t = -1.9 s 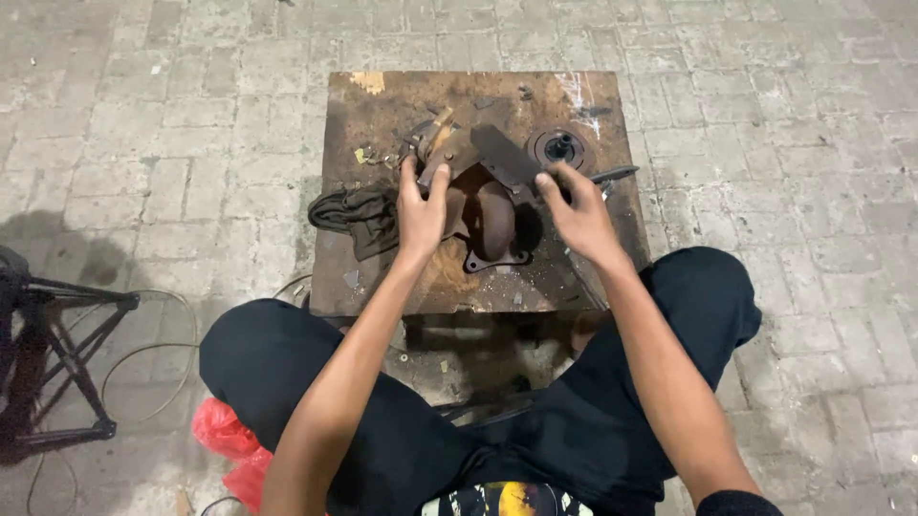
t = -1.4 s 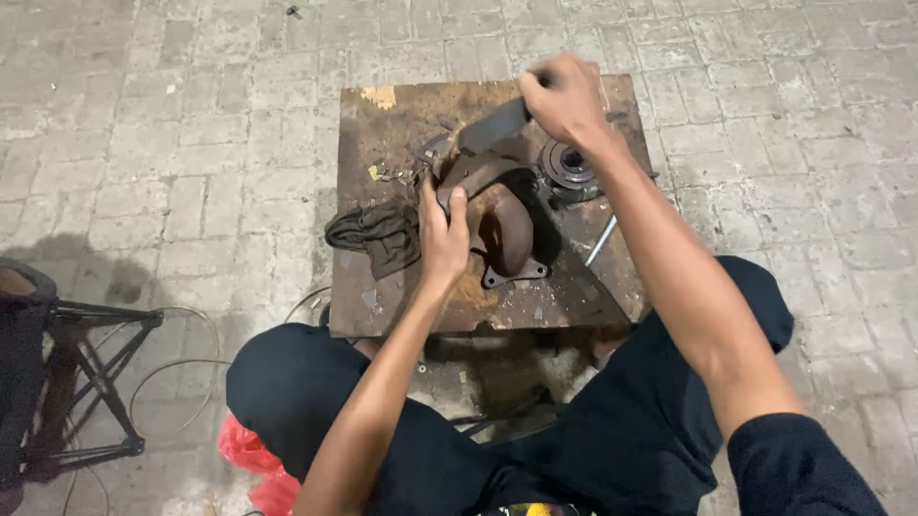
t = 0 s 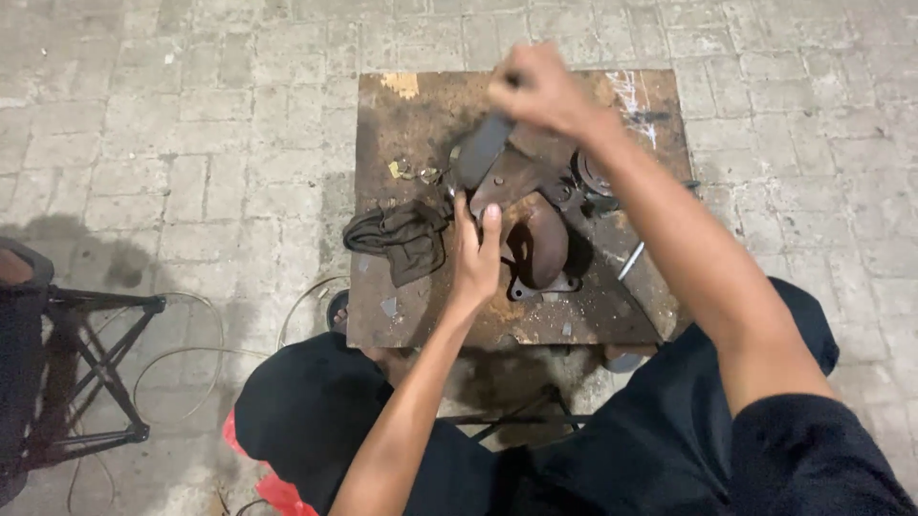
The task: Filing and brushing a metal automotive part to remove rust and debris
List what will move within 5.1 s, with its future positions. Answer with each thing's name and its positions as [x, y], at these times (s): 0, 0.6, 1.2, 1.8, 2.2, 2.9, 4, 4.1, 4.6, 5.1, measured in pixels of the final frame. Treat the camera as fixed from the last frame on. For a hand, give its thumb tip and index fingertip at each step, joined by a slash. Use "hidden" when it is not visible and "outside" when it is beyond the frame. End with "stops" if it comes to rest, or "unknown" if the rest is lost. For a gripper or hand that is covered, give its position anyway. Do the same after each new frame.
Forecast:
dark-handled wire brush: [502, 118] [507, 116] [513, 108] [508, 57] [533, 101] [506, 103] [503, 111] [488, 125] [465, 139] [500, 93]
left hand: [488, 210]/[461, 191] [494, 211]/[465, 190] [493, 213]/[461, 191] [495, 209]/[466, 183] [501, 205]/[491, 207] [496, 212]/[452, 204] [492, 218]/[455, 203] [494, 218]/[454, 201] [488, 223]/[455, 216] [484, 215]/[443, 201]
right hand: [488, 94]/[514, 108] [494, 83]/[525, 100] [501, 81]/[526, 96] [501, 29]/[504, 53] [522, 57]/[541, 95] [477, 73]/[512, 88] [471, 102]/[504, 111] [457, 117]/[493, 122] [426, 144]/[467, 137] [477, 89]/[509, 98]

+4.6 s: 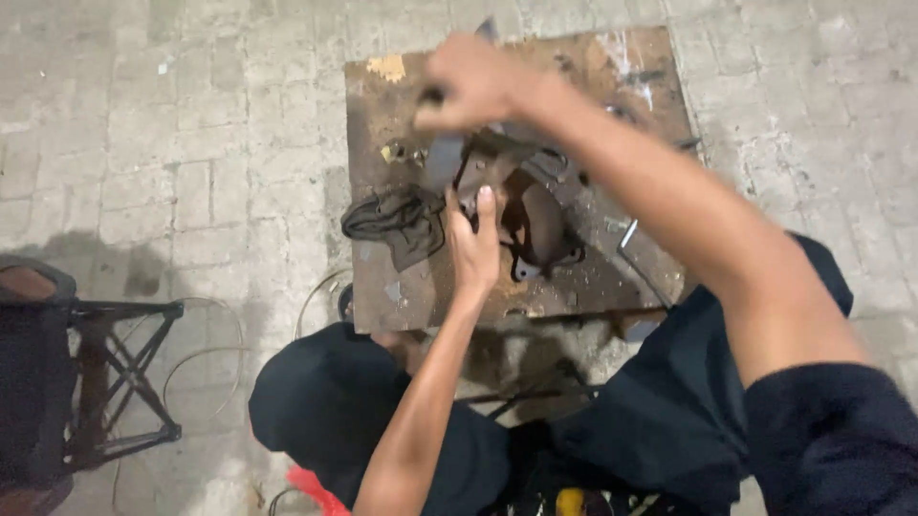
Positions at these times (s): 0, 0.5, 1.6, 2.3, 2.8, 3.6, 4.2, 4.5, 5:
dark-handled wire brush: [458, 109] [493, 57] [480, 71] [478, 87] [471, 87] [457, 107] [469, 107] [463, 120] [476, 109]
left hand: [487, 196]/[455, 191] [482, 188]/[441, 176] [487, 185]/[450, 186] [491, 186]/[456, 182] [482, 192]/[449, 176] [482, 192]/[451, 176] [485, 188]/[460, 163] [489, 189]/[486, 195] [490, 195]/[477, 173]
right hand: [418, 117]/[460, 107] [468, 55]/[502, 62] [454, 71]/[476, 79] [460, 84]/[455, 84] [445, 83]/[474, 91] [428, 108]/[427, 107] [438, 96]/[470, 100] [427, 116]/[459, 115] [448, 105]/[472, 105]

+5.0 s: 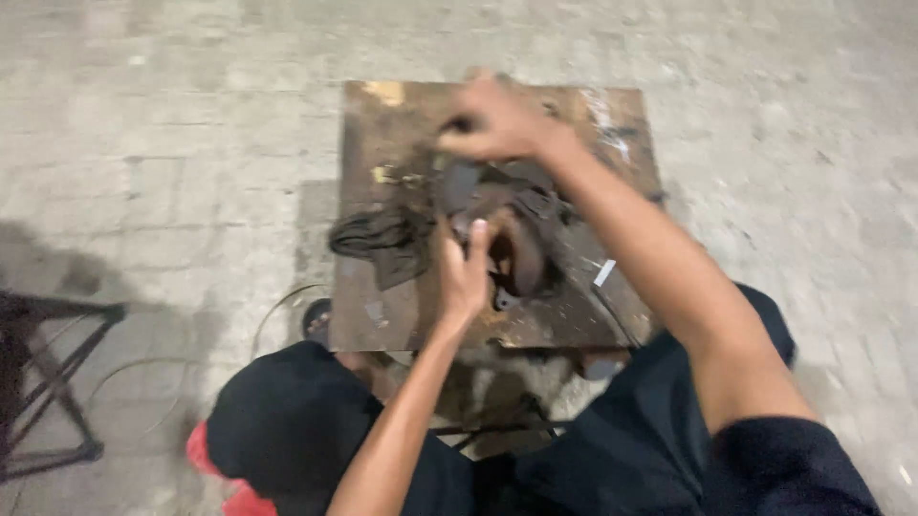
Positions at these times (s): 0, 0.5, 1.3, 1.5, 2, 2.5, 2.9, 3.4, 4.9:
dark-handled wire brush: [469, 148] [474, 111] [483, 88] [455, 161] [476, 124] [476, 120] [472, 121] [447, 167] [472, 124]
left hand: [479, 228]/[464, 207] [475, 224]/[443, 202] [482, 224]/[453, 199] [479, 234]/[476, 264] [473, 229]/[438, 209] [472, 228]/[436, 207] [471, 226]/[435, 208] [470, 236]/[460, 240] [474, 228]/[435, 209]
right hand: [444, 142]/[465, 144] [457, 103]/[462, 108] [459, 89]/[471, 81] [415, 173]/[420, 167] [457, 119]/[482, 129] [459, 103]/[457, 117] [457, 110]/[466, 124] [414, 165]/[441, 161] [438, 119]/[474, 119]

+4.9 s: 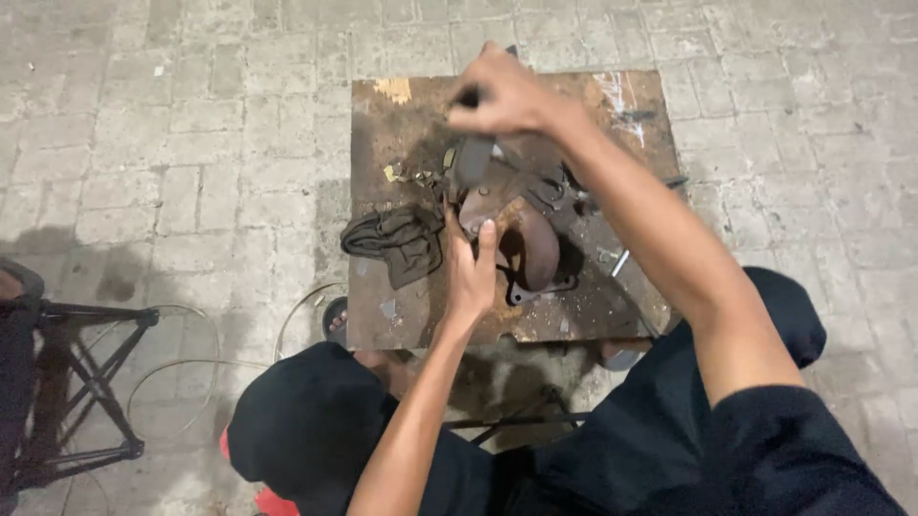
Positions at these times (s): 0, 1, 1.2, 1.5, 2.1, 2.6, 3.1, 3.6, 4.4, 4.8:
dark-handled wire brush: [483, 122] [473, 137] [487, 121] [489, 115] [476, 161] [504, 108] [480, 115] [464, 166] [548, 109] [605, 150]
left hand: [489, 226]/[449, 208] [492, 230]/[455, 208] [493, 227]/[457, 206] [482, 225]/[445, 201] [487, 229]/[454, 190] [487, 225]/[449, 208] [482, 228]/[442, 210] [490, 238]/[454, 221] [487, 234]/[452, 200] [486, 224]/[445, 211]
right hand: [448, 118]/[485, 116] [455, 119]/[472, 134] [471, 112]/[491, 124] [472, 99]/[494, 114] [455, 145]/[473, 156] [489, 93]/[485, 107] [458, 104]/[485, 113] [435, 163]/[429, 164] [512, 67]/[535, 100] [583, 128]/[590, 152]

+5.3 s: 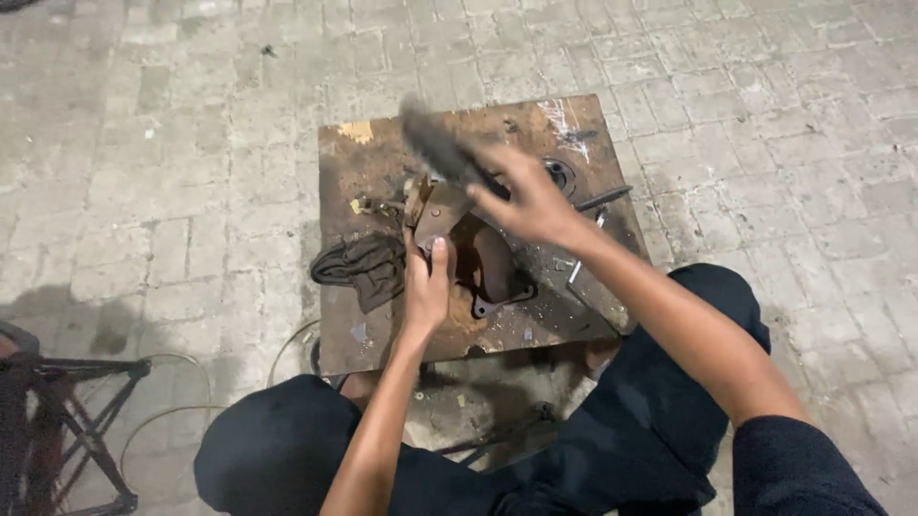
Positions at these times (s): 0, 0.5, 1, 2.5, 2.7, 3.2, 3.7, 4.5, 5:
dark-handled wire brush: [470, 168] [523, 209] [489, 185] [451, 215] [464, 205] [430, 189] [423, 185] [452, 200] [442, 203]
right hand: [461, 191]/[459, 147] [515, 223]/[497, 180] [455, 174]/[455, 137] [452, 248]/[465, 194] [472, 218]/[469, 188] [440, 210]/[418, 171] [428, 211]/[406, 173] [466, 230]/[445, 186] [445, 243]/[427, 189]

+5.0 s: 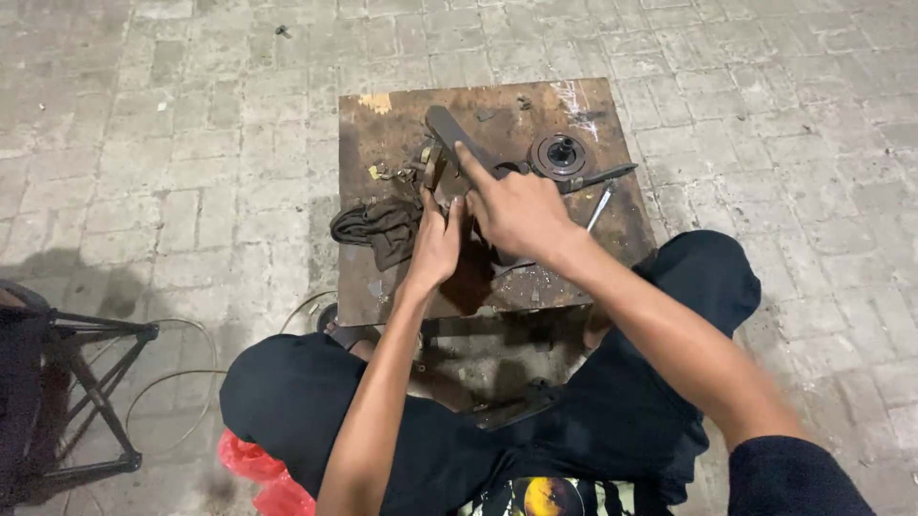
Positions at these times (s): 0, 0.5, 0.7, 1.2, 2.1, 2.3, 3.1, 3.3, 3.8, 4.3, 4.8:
dark-handled wire brush: [472, 161] [464, 163] [450, 151] [461, 140] [452, 145] [446, 164] [455, 150] [450, 149] [449, 144] [454, 137] [441, 133]
left hand: [456, 196]/[427, 190] [460, 216]/[422, 190] [478, 202]/[438, 172] [466, 202]/[427, 188] [465, 202]/[429, 183] [482, 227]/[435, 188] [464, 202]/[427, 188] [467, 205]/[431, 184] [463, 203]/[438, 181] [464, 204]/[429, 187] [462, 198]/[428, 186]
right hand: [472, 199]/[458, 148] [459, 206]/[455, 148] [441, 176]/[443, 126] [456, 160]/[468, 108] [447, 166]/[453, 111] [434, 198]/[439, 138] [460, 171]/[457, 114] [452, 169]/[448, 113] [445, 164]/[448, 111] [452, 169]/[448, 109] [445, 149]/[433, 102]

